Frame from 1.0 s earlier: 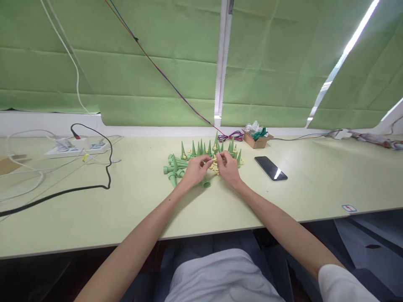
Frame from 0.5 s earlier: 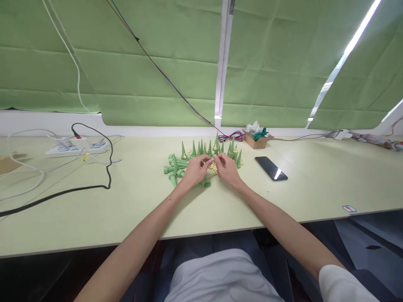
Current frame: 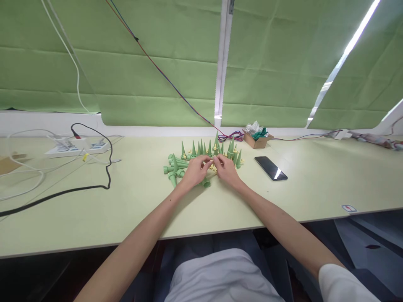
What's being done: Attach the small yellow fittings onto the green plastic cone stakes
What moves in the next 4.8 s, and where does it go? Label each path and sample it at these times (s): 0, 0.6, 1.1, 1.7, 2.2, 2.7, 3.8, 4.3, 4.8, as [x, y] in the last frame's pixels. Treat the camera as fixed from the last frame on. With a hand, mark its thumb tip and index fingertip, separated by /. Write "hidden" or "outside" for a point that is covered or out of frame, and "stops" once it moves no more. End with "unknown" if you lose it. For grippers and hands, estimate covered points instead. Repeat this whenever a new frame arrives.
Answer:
green plastic cone stake: [205, 184] [205, 184] [205, 183] [207, 183] [209, 181] [209, 179] [206, 177] [206, 176] [206, 170]
left hand: [213, 161]/[215, 163] [206, 167]/[206, 170] [207, 173]/[205, 179] [210, 172]/[205, 179] [211, 172]/[206, 179] [210, 169]/[209, 173] [209, 165]/[206, 152] [210, 161]/[205, 168] [207, 156]/[201, 163]

